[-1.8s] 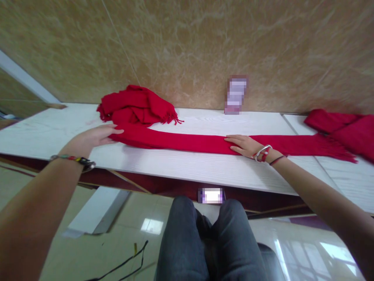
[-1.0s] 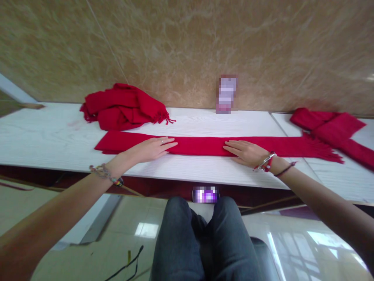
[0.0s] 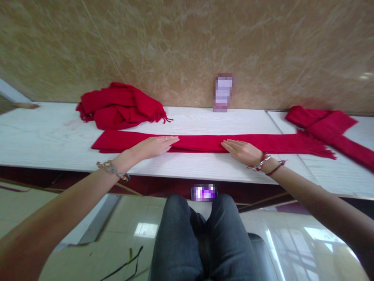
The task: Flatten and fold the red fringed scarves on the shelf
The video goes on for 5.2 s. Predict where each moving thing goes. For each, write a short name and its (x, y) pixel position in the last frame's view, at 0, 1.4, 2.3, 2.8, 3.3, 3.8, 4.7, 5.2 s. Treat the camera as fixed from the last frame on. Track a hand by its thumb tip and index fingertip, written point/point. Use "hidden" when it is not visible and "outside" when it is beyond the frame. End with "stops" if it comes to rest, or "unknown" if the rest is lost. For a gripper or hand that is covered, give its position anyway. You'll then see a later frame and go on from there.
left hand: (170, 146)/(180, 142) (155, 147)/(176, 140) (208, 152)/(216, 144) (193, 148)/(202, 145) (207, 149)/(213, 142) (209, 147)/(215, 141) (189, 146)/(194, 138) (126, 138)/(129, 131)
right hand: (229, 151)/(219, 146) (236, 150)/(224, 146) (230, 156)/(223, 145) (245, 144)/(240, 134) (244, 144)/(239, 136) (278, 136)/(275, 129) (245, 140)/(244, 131) (167, 149)/(164, 137)

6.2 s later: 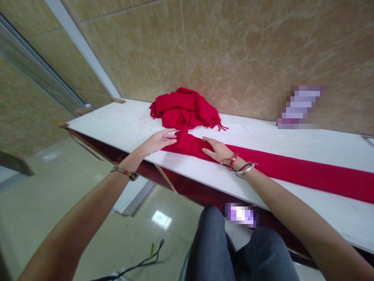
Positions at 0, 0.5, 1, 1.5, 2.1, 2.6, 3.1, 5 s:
left hand: (177, 140)/(178, 130) (182, 151)/(174, 124) (188, 153)/(184, 122) (176, 143)/(177, 120) (136, 132)/(134, 121) (154, 146)/(162, 137) (155, 140)/(162, 135) (150, 139)/(153, 131)
right hand: (202, 149)/(200, 138) (204, 148)/(201, 137) (205, 149)/(200, 138) (206, 151)/(201, 134) (204, 151)/(200, 139) (203, 157)/(198, 152) (203, 155)/(199, 151) (185, 157)/(178, 149)

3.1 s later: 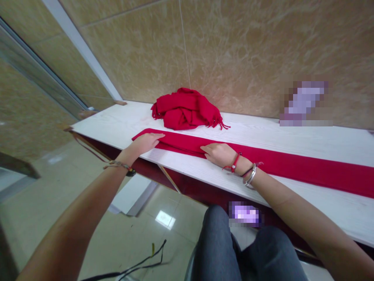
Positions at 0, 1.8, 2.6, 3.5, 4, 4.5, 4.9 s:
left hand: (157, 141)/(164, 135) (152, 140)/(155, 132) (197, 145)/(194, 135) (246, 152)/(246, 142) (251, 155)/(252, 145) (283, 164)/(279, 149) (284, 163)/(284, 150)
right hand: (206, 154)/(201, 151) (187, 157)/(181, 149) (266, 165)/(255, 152) (270, 159)/(262, 147) outside (320, 167)/(310, 153) outside

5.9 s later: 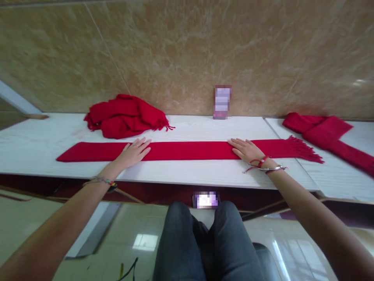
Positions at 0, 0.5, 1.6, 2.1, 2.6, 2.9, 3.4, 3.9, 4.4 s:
long folded red fringed scarf: (207, 151) (207, 151) (209, 150) (222, 147) (233, 144) stops
left hand: (149, 149)/(151, 141) (160, 146)/(162, 140) (196, 150)/(201, 144) (216, 147)/(220, 140) (228, 144)/(230, 137) (217, 141)/(218, 134) (207, 140)/(207, 133) (210, 148)/(209, 135) (206, 145)/(202, 134)
right hand: (232, 149)/(226, 142) (249, 151)/(243, 143) (301, 154)/(296, 148) unknown

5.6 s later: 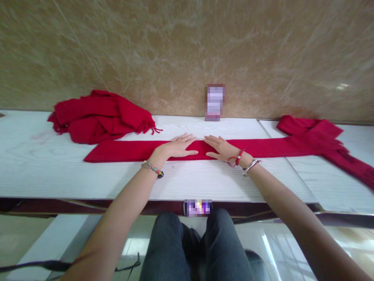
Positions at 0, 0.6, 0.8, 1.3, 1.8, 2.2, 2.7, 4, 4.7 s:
left hand: (197, 153)/(195, 138) (193, 150)/(189, 135) (195, 153)/(190, 138) (202, 155)/(198, 138) (204, 153)/(202, 137) (204, 156)/(201, 138) (194, 156)/(191, 136) (205, 151)/(207, 140) (195, 151)/(193, 140)
right hand: (205, 155)/(202, 141) (206, 151)/(200, 142) (207, 152)/(203, 143) (209, 152)/(206, 142) (209, 148)/(206, 139) (232, 144)/(228, 137) (255, 142)/(253, 134) (259, 139)/(255, 133) (213, 148)/(211, 140)

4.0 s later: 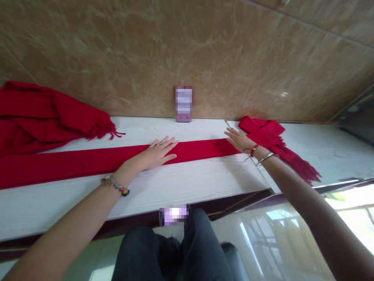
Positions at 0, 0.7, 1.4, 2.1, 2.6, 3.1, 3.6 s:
left hand: (175, 155)/(177, 142) (164, 156)/(163, 144) (22, 173)/(26, 160) (106, 168)/(110, 155) (112, 163)/(112, 151) (195, 154)/(193, 142) (196, 159)/(194, 144)
right hand: (226, 139)/(223, 134) (184, 151)/(182, 143) (185, 151)/(183, 144) (130, 168)/(127, 156) (226, 144)/(222, 139) (232, 145)/(226, 139) (252, 138)/(250, 131)

